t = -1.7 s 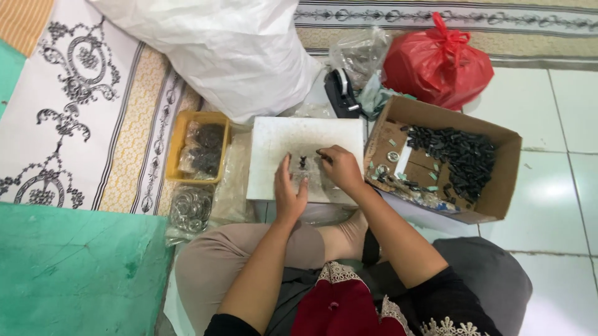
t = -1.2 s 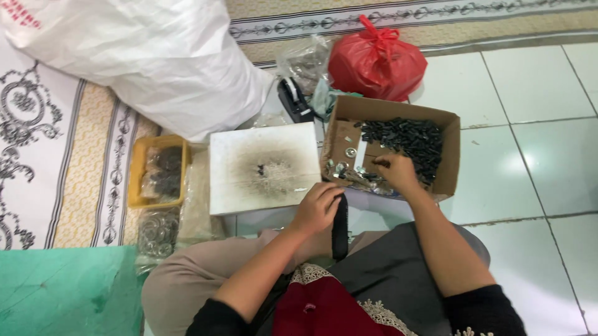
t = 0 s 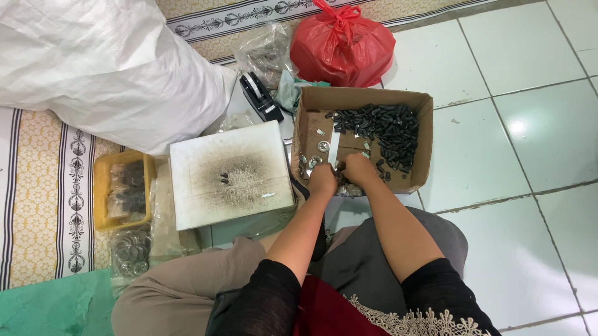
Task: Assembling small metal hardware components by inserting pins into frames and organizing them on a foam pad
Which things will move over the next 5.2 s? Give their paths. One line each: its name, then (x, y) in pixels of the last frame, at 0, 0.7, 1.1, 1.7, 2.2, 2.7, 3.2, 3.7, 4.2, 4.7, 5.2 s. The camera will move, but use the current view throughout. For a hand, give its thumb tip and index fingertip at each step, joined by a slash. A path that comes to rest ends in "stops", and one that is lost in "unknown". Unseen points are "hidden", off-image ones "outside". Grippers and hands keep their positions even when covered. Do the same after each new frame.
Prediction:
small black metal clip: (340, 166) (322, 181) (290, 216) (278, 233) (261, 219) (233, 190) stops
small black metal clip: hidden hidden hidden hidden hidden hidden hidden hidden (336, 162) (336, 156) (290, 195)
left hand: (332, 178)/(331, 176) (317, 180)/(315, 178) (287, 217)/(288, 212) (276, 232)/(277, 227) (259, 222)/(259, 217) (238, 210)/(231, 202) (237, 212)/(232, 204) (304, 191)/(303, 184) (328, 180)/(326, 174) (323, 169)/(321, 156) (289, 197)/(286, 191)
right hand: (344, 173)/(348, 170) (325, 180)/(327, 178) (298, 209)/(299, 206) (283, 231)/(285, 227) (264, 223)/(267, 213) (236, 191)/(237, 185) (233, 189)/(233, 180) (335, 164)/(335, 158) (340, 166)/(336, 163) (336, 161)/(338, 154) (295, 196)/(299, 192)

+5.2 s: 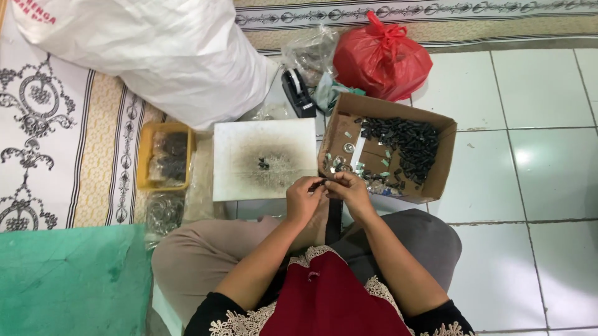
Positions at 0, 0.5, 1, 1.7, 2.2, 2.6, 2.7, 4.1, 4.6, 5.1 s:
small black metal clip: (323, 181) (303, 191) (294, 195) (275, 184) (268, 159) stops
small black metal clip: hidden hidden hidden hidden hidden hidden hidden (363, 167) (347, 170) (322, 186)
left hand: (322, 183)/(320, 177) (306, 195)/(302, 190) (296, 197)/(293, 193) (277, 188)/(273, 182) (278, 191)/(271, 178) (278, 192)/(274, 181) (278, 192)/(275, 182) (352, 175)/(354, 168) (348, 173)/(344, 165) (320, 190)/(319, 185)
right hand: (326, 183)/(330, 180) (308, 186)/(309, 185) (298, 193)/(299, 190) (278, 185)/(277, 179) (273, 157)/(273, 153) (276, 161)/(272, 155) (279, 160)/(275, 153) (368, 173)/(367, 170) (348, 170)/(350, 166) (326, 187)/(328, 185)

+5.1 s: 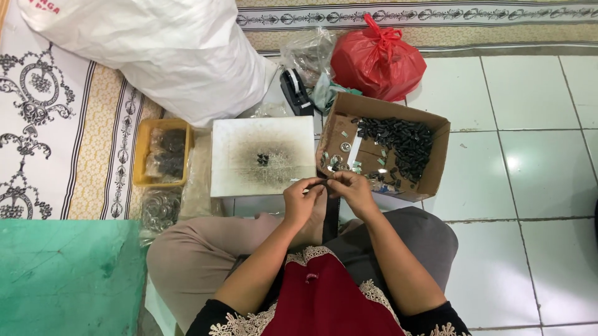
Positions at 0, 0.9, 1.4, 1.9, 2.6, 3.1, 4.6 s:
small black metal clip: (323, 181) (300, 189) (278, 175) (268, 149) (265, 153) stops
left hand: (321, 184)/(320, 180) (301, 191)/(299, 186) (277, 179)/(275, 175) (278, 182)/(274, 175) (280, 184)/(277, 177) (347, 171)/(348, 168) (363, 182)/(360, 180)
right hand: (327, 182)/(329, 181) (304, 188)/(304, 186) (280, 176)/(282, 172) (272, 148)/(273, 145) (298, 146)/(295, 141) (346, 166)/(342, 159) (381, 173)/(375, 171)

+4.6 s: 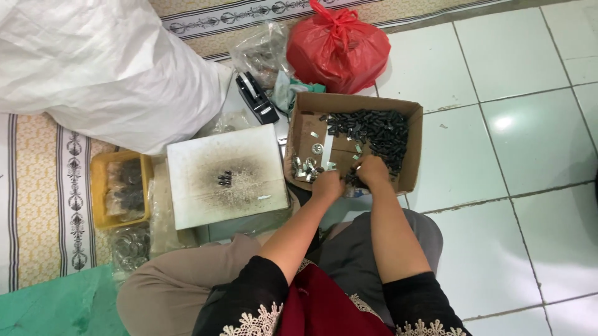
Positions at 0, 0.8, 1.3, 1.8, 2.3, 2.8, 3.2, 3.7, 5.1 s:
small black metal clip: (356, 169) (332, 167) (296, 198) (274, 210) (258, 222) (238, 215) (236, 215) (218, 176) (223, 174)
left hand: (342, 183)/(339, 181) (333, 176)/(328, 166) (301, 204)/(294, 196) (278, 216)/(272, 209) (261, 227)/(258, 220) (237, 220)/(235, 213) (235, 219)/(232, 212) (210, 202)/(194, 189) (275, 204)/(272, 194)
right hand: (360, 170)/(354, 168) (332, 170)/(337, 163) (297, 199)/(299, 194) (273, 210)/(276, 208) (257, 222)/(255, 221) (238, 215)/(242, 209) (235, 214)/(238, 208) (219, 174)/(221, 168) (370, 165)/(369, 158)

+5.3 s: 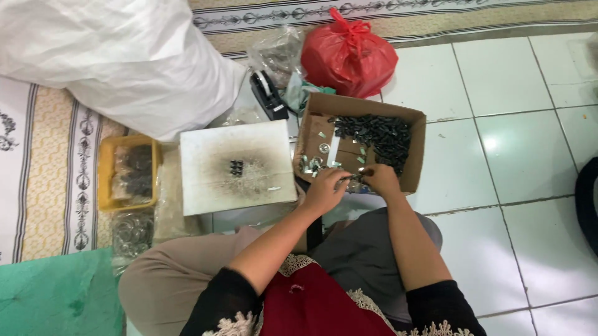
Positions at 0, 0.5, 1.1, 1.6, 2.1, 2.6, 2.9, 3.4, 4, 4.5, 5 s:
small black metal clip: (361, 174) (359, 166) (346, 162) (310, 199) (275, 213) (265, 211) (263, 211) (252, 206) (245, 173) stops
left hand: (347, 179)/(351, 173) (342, 179)/(340, 174) (343, 165)/(344, 155) (306, 201)/(308, 196) (273, 214)/(271, 212) (268, 215)/(265, 210) (265, 214)/(263, 209) (258, 208)/(255, 203) (257, 205)/(247, 191) (261, 206)/(252, 192) (284, 212)/(284, 206)
right hand: (363, 177)/(363, 172) (360, 167)/(363, 174) (350, 166)/(353, 161) (314, 199)/(315, 192) (281, 212)/(283, 209) (274, 206)/(276, 204) (271, 207)/(273, 205) (260, 203)/(258, 199) (251, 173)/(253, 169) (251, 174)/(252, 165) (322, 164)/(321, 157)

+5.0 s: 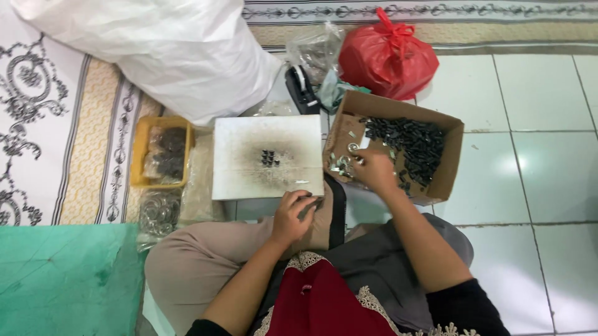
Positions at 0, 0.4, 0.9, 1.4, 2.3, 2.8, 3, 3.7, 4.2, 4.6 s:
small black metal clip: hidden hidden (389, 173) (372, 180) (335, 187) (306, 206) (305, 202) (297, 199) (291, 187) (288, 161)
left hand: (314, 206)/(315, 200) (376, 180)/(381, 175) (365, 190)/(367, 181) (367, 186)/(365, 178) (333, 187)/(329, 183) (303, 210)/(302, 203) (300, 207)/(297, 199) (298, 203)/(293, 196) (294, 192)/(287, 184) (288, 187)/(278, 175)
right hand: (354, 162)/(354, 155) (377, 186)/(378, 184) (391, 177)/(389, 171) (376, 181)/(376, 176) (337, 187)/(339, 187) (307, 208)/(311, 205) (311, 199)/(314, 195) (302, 200)/(303, 197) (295, 192)/(298, 181) (288, 162)/(292, 155)

